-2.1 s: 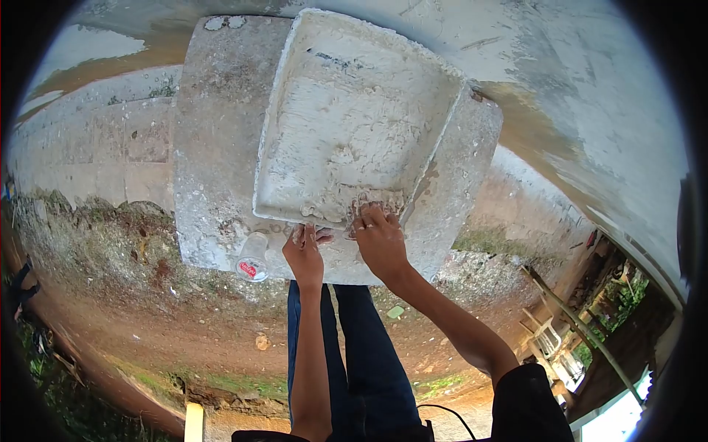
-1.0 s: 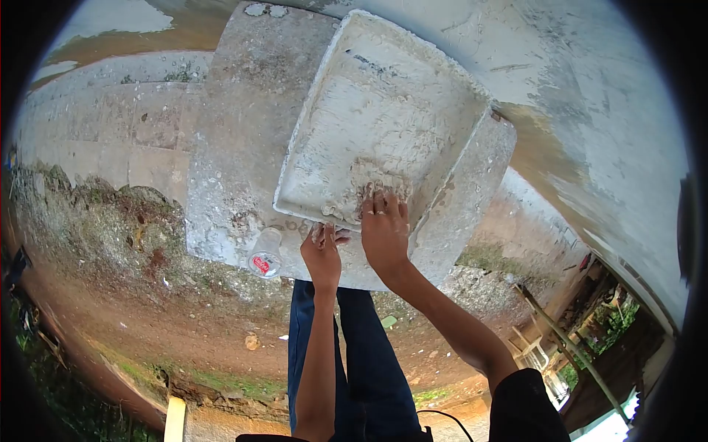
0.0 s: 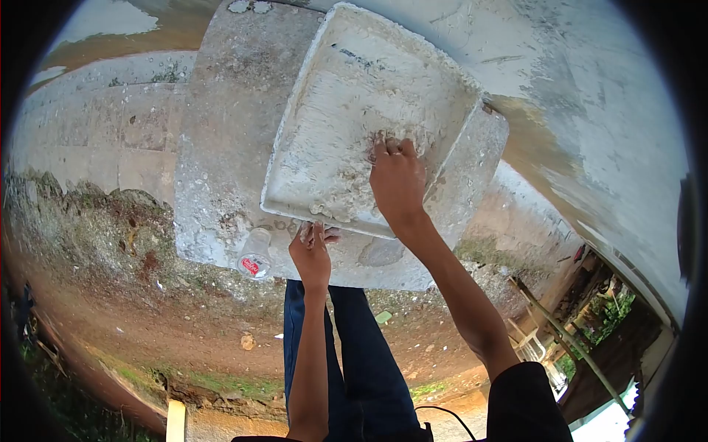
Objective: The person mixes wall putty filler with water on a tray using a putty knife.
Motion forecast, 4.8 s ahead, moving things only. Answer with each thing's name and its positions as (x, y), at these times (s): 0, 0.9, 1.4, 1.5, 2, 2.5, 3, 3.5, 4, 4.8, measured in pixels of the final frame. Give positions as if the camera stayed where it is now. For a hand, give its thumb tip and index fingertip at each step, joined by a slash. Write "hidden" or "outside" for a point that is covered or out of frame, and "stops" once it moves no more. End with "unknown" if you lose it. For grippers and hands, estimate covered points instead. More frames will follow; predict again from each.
red putty knife coated in putty: (392, 139) (409, 86) (403, 100) (401, 112) (412, 93) (384, 125) (405, 113) (370, 141) (371, 135) (389, 128)
right hand: (381, 160)/(381, 151) (425, 81)/(430, 78) (419, 113)/(419, 104) (421, 126)/(414, 117) (431, 95)/(431, 89) (401, 117)/(401, 109) (425, 110)/(432, 104) (385, 142)/(386, 133) (385, 132)/(390, 128) (404, 127)/(413, 120)

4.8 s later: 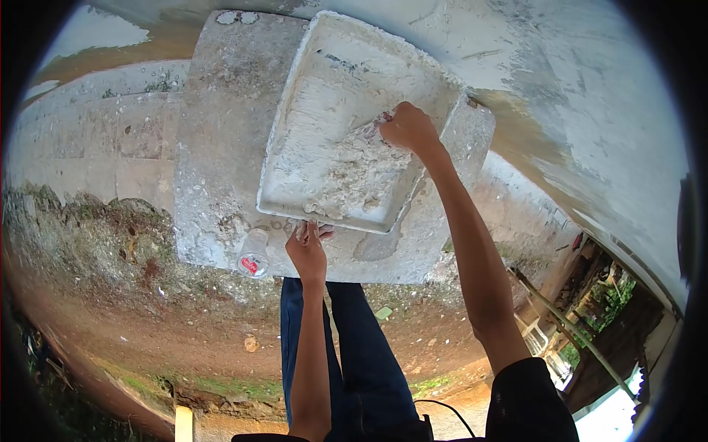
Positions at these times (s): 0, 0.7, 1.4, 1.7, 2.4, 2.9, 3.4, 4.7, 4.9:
red putty knife coated in putty: (375, 127) (368, 95) (362, 151) (369, 164) (341, 176) (328, 183) (372, 150) (359, 179) (383, 162)
right hand: (389, 126)/(398, 118) (377, 93)/(381, 88) (377, 150)/(384, 144) (382, 168)/(392, 168) (358, 174)/(368, 171) (341, 186)/(346, 180) (375, 165)/(381, 162) (350, 210)/(351, 192) (395, 194)/(393, 180)

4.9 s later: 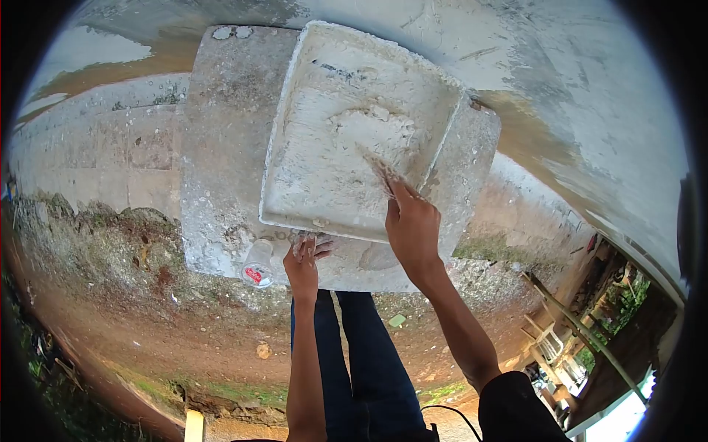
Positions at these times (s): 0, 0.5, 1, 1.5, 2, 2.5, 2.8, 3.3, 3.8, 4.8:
red putty knife coated in putty: (381, 171) (376, 132) (367, 175) (401, 143) (367, 202) (354, 130) (356, 152) (361, 186) (361, 182) (405, 173)
clear plastic water cup with red label: (258, 264) (258, 264) (258, 264) (258, 264) (258, 264) (258, 264) (258, 264) (258, 264) (259, 268) (328, 196)
left hand: (310, 236)/(317, 236) (317, 229)/(322, 229) (317, 229)/(322, 232) (317, 229)/(321, 229) (316, 229)/(319, 227) (316, 230)/(319, 229) (316, 230)/(319, 229) (317, 229)/(317, 225) (289, 277)/(252, 276) (346, 209)/(327, 183)
right hand: (394, 204)/(392, 189) (369, 161)/(366, 147) (357, 205)/(358, 187) (402, 159)/(397, 146) (356, 236)/(351, 218) (379, 140)/(362, 132) (367, 165)/(356, 160) (359, 213)/(357, 193) (360, 202)/(358, 187) (404, 187)/(406, 186)

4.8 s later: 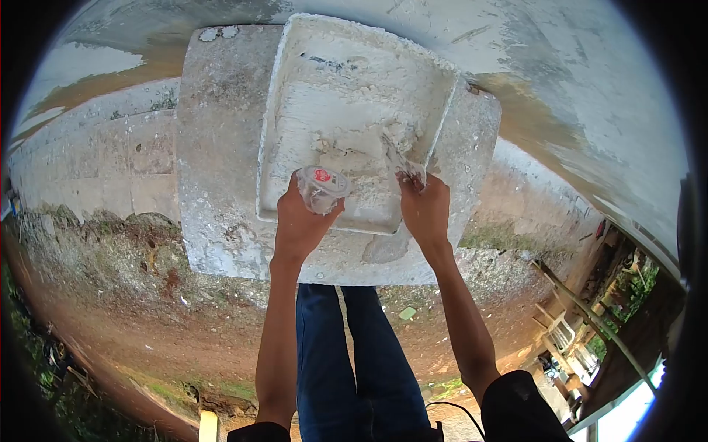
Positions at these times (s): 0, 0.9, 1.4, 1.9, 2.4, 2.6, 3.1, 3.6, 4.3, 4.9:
red putty knife coated in putty: (402, 161) (423, 146) (426, 134) (378, 159) (389, 167) (382, 134) (367, 176) (368, 207) (340, 160) (352, 184)
clear plastic water cup with red label: (322, 189) (337, 148) (323, 146) (219, 225) (217, 202) stops
left hand: (342, 202)/(321, 176) (359, 161)/(341, 145) (343, 162)/(328, 146) (240, 219)/(204, 221) (320, 224)/(313, 220) stops
right hand: (401, 176)/(404, 175) (422, 160)/(422, 163) (427, 147)/(425, 148) (386, 175)/(381, 166) (402, 189)/(394, 170) (392, 149)/(382, 134) (357, 200)/(357, 181) (374, 225)/(363, 213) (350, 174)/(349, 172) (368, 194)/(356, 186)

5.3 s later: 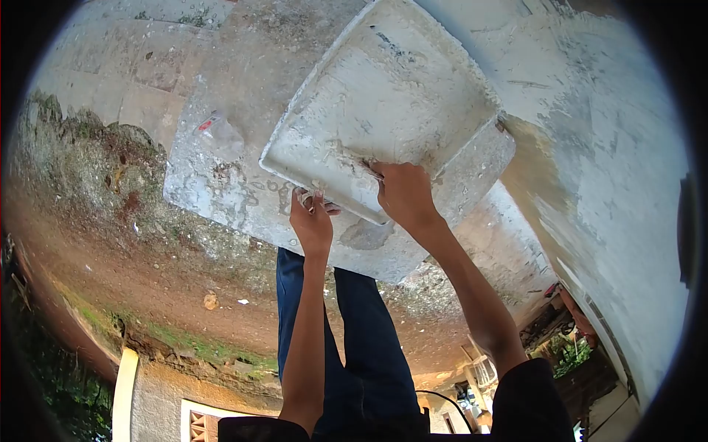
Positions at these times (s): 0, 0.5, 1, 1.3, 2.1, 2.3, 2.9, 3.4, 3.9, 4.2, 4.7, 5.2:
red putty knife coated in putty: (363, 165) (371, 164) (384, 160) (386, 150) (382, 165) (377, 163) (363, 177) (398, 135) (366, 132) (365, 156) (388, 94) (365, 144)
right hand: (385, 182)/(374, 171) (389, 182)/(380, 170) (395, 171)/(404, 162) (396, 162)/(409, 152) (383, 176)/(395, 170) (381, 174)/(392, 165) (376, 185)/(379, 176) (401, 154)/(413, 146) (360, 155)/(363, 136) (360, 179)/(362, 160) (406, 106)/(399, 95) (382, 160)/(373, 150)

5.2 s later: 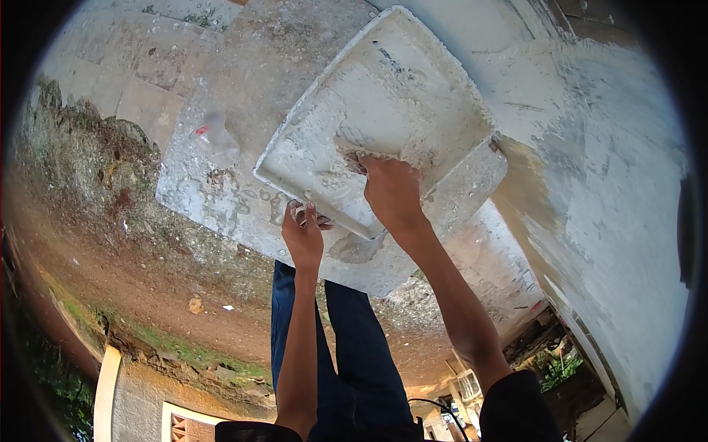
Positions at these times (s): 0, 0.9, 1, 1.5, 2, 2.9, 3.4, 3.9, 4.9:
red putty knife coated in putty: (360, 159) (360, 167) (363, 169) (363, 163) (369, 169) (351, 166) (351, 183) (361, 183) (353, 178)
left hand: (311, 203)/(312, 203) (317, 201)/(311, 203) (318, 201)/(311, 202) (313, 207)/(311, 202) (314, 213)/(316, 204) (315, 205)/(319, 212) (314, 204)/(319, 212) (308, 206)/(318, 207) (319, 215)/(315, 211)
right hand: (375, 176)/(368, 165) (370, 183)/(376, 181) (368, 180)/(377, 179) (366, 179)/(384, 171) (367, 188)/(379, 181) (358, 179)/(371, 168) (356, 199)/(367, 187) (360, 199)/(361, 189) (355, 198)/(359, 183)

